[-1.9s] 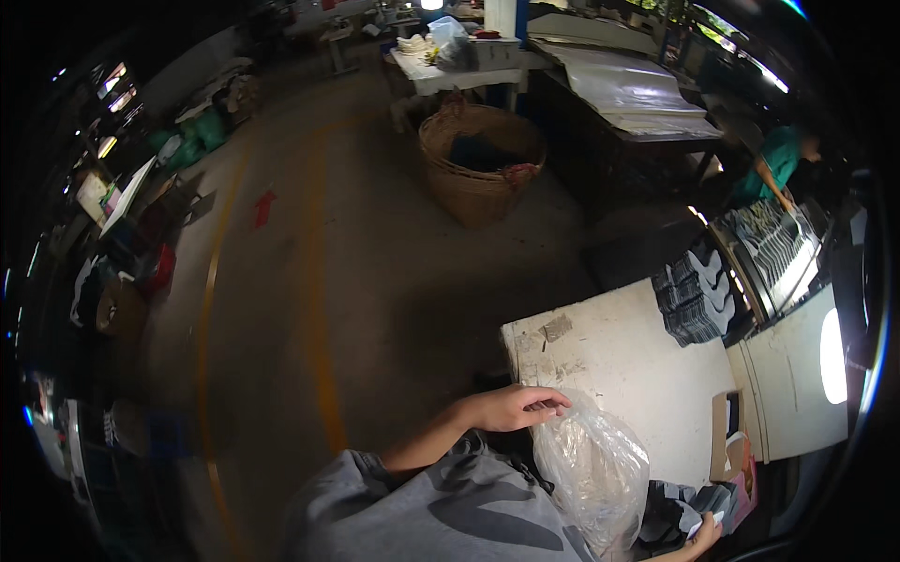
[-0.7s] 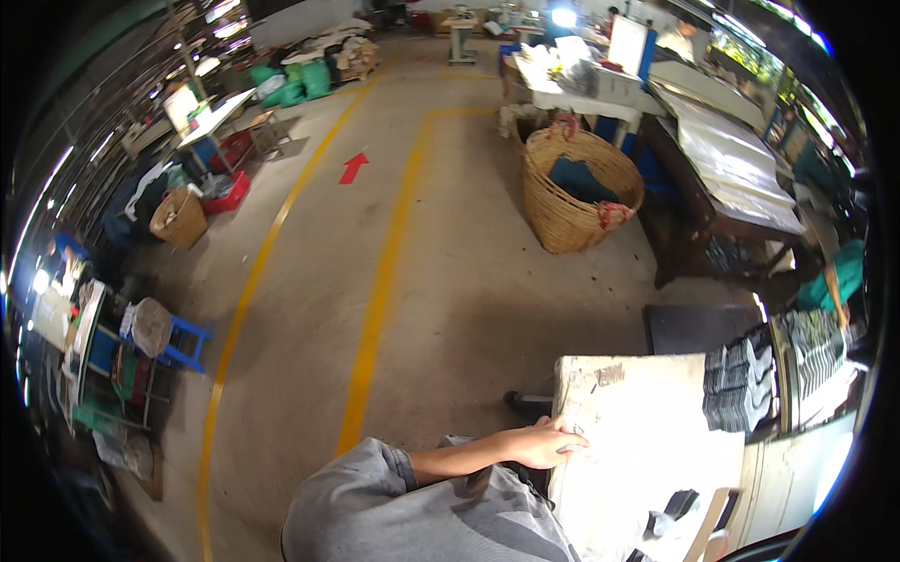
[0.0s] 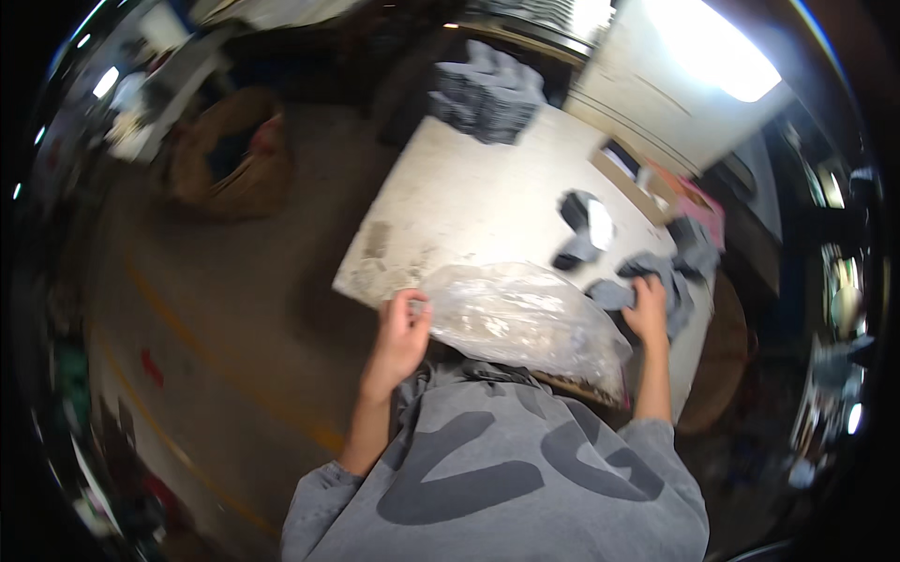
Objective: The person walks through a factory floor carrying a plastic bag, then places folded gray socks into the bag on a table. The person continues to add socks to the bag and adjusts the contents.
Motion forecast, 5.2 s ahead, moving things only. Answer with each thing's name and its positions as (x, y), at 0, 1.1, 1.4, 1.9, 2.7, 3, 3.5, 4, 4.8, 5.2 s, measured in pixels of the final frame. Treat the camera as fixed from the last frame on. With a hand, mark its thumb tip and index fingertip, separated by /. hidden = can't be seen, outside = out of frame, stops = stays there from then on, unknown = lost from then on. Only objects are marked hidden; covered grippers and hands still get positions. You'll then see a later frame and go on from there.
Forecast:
clear plastic bag: (523, 323) (506, 297) (494, 292) (490, 309) (514, 319) (509, 320) (522, 302) (512, 314) (484, 301) (509, 307)
bundle of gray socks: (616, 296) (549, 345) (534, 321) (526, 324) (574, 324) (568, 321) (567, 320) (567, 313) (561, 308) (558, 305)
bundle of gray socks: (678, 295) (678, 295) (678, 295) (678, 295) (678, 295) (678, 295) (678, 295) (678, 295) (665, 305) (682, 377)
left hand: (426, 311)/(421, 299) (506, 277)/(503, 251) (481, 310)/(484, 297) (466, 366)/(470, 362) (513, 340)/(508, 324) (557, 353)/(535, 335) (549, 345)/(542, 349) (544, 356)/(543, 344) (448, 306)/(449, 290) (464, 301)/(478, 284)
right hand: (628, 308)/(635, 285) (549, 345)/(553, 319) (532, 319)/(529, 317) (528, 324)/(546, 305) (624, 355)/(629, 318) (580, 363)/(584, 353) (623, 311)/(609, 304) (694, 316)/(690, 297) (667, 304)/(689, 310) (687, 380)/(689, 368)

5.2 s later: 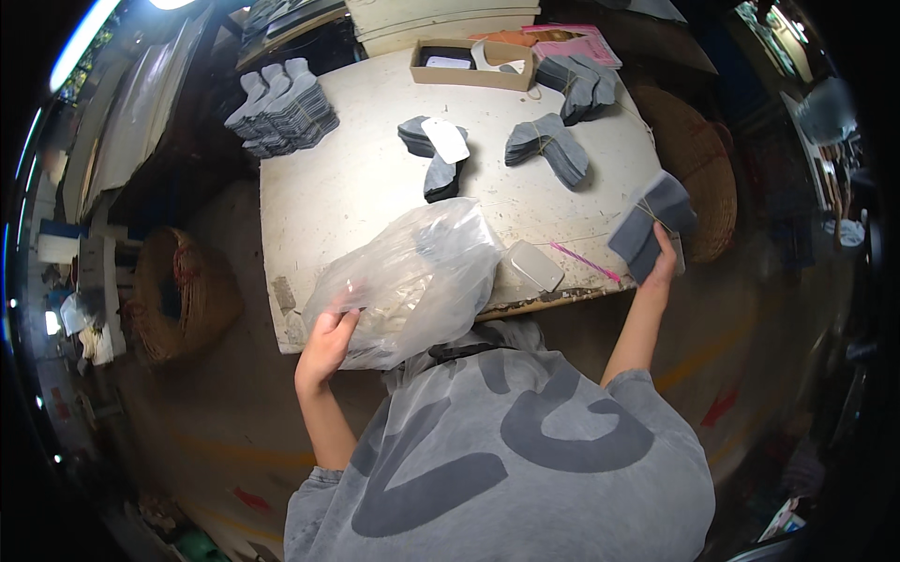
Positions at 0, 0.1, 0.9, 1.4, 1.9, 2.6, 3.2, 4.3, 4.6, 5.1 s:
clear plastic bag: (405, 284) (407, 283) (380, 312) (406, 296) (432, 287) (445, 240) (451, 245) (357, 345) (392, 299) (377, 306)
bundle of gray socks: (652, 222) (666, 227) (338, 355) (389, 307) (445, 281) (445, 253) (447, 288) stops
bundle of gray socks: (551, 146) (551, 146) (551, 146) (551, 146) (551, 146) (556, 150) (571, 161) (381, 301) (383, 302) (431, 286)
left hand: (357, 309)/(365, 283) (358, 307)/(366, 281) (325, 353)/(356, 326) (364, 267)/(396, 265) (441, 252)/(443, 254) (483, 269)/(451, 259) (437, 315)/(414, 276) (371, 381)/(347, 308) (395, 321)/(403, 304) (433, 294)/(449, 287)
right hand: (657, 224)/(655, 208) (674, 230)/(665, 206) (455, 338)/(447, 250) (496, 284)/(484, 279) (536, 243)/(515, 244) (543, 137)/(548, 128) (525, 151)/(531, 136) (393, 294)/(380, 247) (452, 305)/(438, 285) (421, 239)/(396, 183)

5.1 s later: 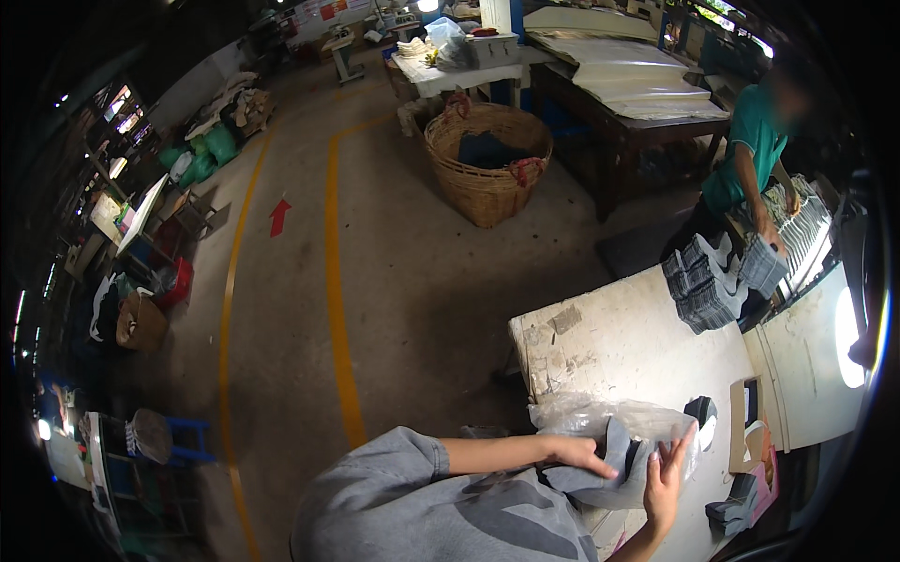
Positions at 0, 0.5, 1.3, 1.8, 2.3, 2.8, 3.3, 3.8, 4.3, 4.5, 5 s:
clear plastic bag: (616, 443) (609, 439) (609, 437) (608, 441) (597, 445) (592, 439) (583, 439) (630, 456) (647, 455) (656, 450) (636, 441)
bundle of gray socks: (607, 464) (589, 441) (570, 435) (596, 431) (605, 440) (607, 444) (610, 449) stops
bundle of gray socks: (730, 503) (730, 503) (730, 503) (730, 503) (730, 503) (730, 503) (734, 497) (698, 504) (706, 537) (694, 541) (584, 431)
left hand: (615, 473)/(603, 474) (611, 438)/(588, 439) (580, 414)/(580, 401) (592, 404)/(612, 356) (533, 430)/(553, 410) (550, 421)/(572, 398) (538, 400)/(561, 377) (584, 406)/(623, 365) (574, 405)/(618, 372) (584, 417)/(627, 379) (561, 403)/(612, 370)
right hand: (655, 455)/(688, 424) (621, 458)/(636, 435) (583, 437)/(595, 422) (558, 428)/(568, 431) (564, 441)/(575, 433) (712, 501)/(707, 492) (724, 498)/(732, 513) (701, 501)/(718, 515) (714, 537)/(713, 524) (707, 535)/(711, 498) (582, 424)/(597, 430)

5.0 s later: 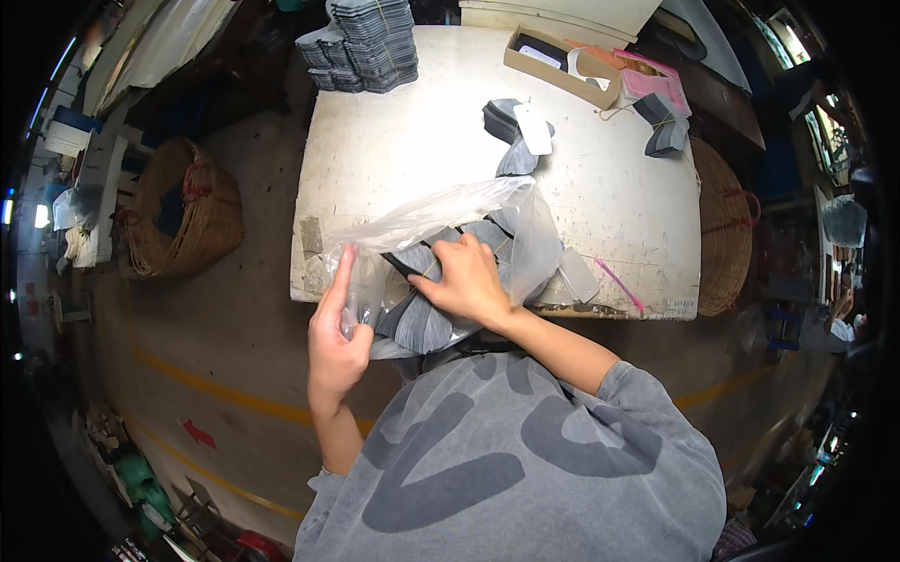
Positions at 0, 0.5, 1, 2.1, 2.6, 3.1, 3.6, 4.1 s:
clear plastic bag: (447, 264) (444, 258) (458, 278) (491, 261) (507, 294) (496, 300) (491, 293) (485, 300)
bundle of gray socks: (422, 292) (415, 284) hidden hidden hidden (430, 272) stops
bundle of gray socks: (662, 124) (662, 124) (662, 124) (662, 124) (664, 123) (652, 176) (643, 199) (681, 192)
left hand: (358, 329)/(346, 249) (358, 295)/(333, 214) (297, 277)/(327, 242) (413, 317)/(449, 284) (447, 424)/(471, 405) (429, 299)/(427, 244) (356, 278)/(366, 243) (334, 332)/(318, 277)
right hand: (421, 280)/(440, 262) (413, 288)/(414, 258) (576, 292)/(562, 253) (678, 145)/(674, 135) (652, 139)/(660, 127) (660, 199)/(658, 192) (644, 195)/(652, 193) (711, 205)/(696, 190)

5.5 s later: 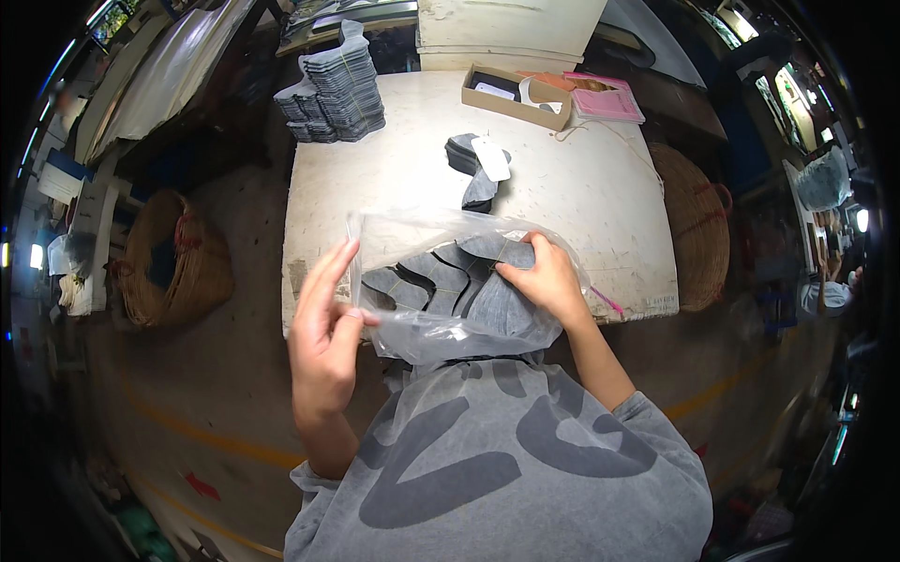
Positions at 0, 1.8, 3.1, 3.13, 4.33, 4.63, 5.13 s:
clear plastic bag: (457, 284) (467, 300) (429, 295) (429, 296) (460, 286) stops
gray sock bundle with white tag: (480, 167) (479, 174) (482, 304) (476, 301) (456, 286) (458, 279) (449, 280)
left hand: (347, 317)/(350, 246) (409, 341)/(374, 309) (392, 332)/(376, 304) (393, 339)/(380, 316) (375, 298)/(371, 278) (458, 319)/(429, 305) (420, 309)/(403, 291)
right hand: (503, 265)/(527, 238) (493, 164)/(516, 149) (486, 283)/(471, 275) (480, 281)/(468, 273) (501, 266)/(512, 230) (484, 258)/(485, 223) (485, 264)/(477, 226)

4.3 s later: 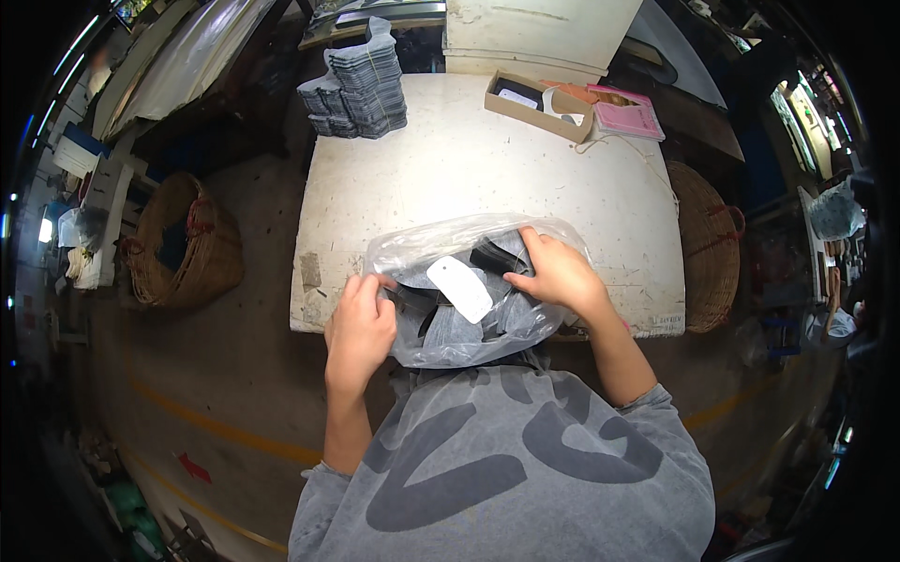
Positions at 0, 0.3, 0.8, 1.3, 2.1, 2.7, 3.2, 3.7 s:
clear plastic bag: (471, 292) (466, 292) (468, 297) (447, 292) (456, 298) (454, 300) (460, 298) (448, 290)
left hand: (386, 297)/(383, 277) (466, 325)/(439, 308) (430, 311)/(414, 292) (260, 291)/(270, 276) (334, 267)/(363, 259) (364, 272)/(390, 273) (430, 281)/(422, 269) (437, 277)/(453, 268)
right hand: (513, 275)/(526, 240) (497, 266)/(500, 231) (498, 272)/(492, 233) (633, 254)/(645, 245) (576, 216)/(542, 228) (526, 234)/(507, 239) (453, 307)/(457, 269) (513, 245)/(499, 246)

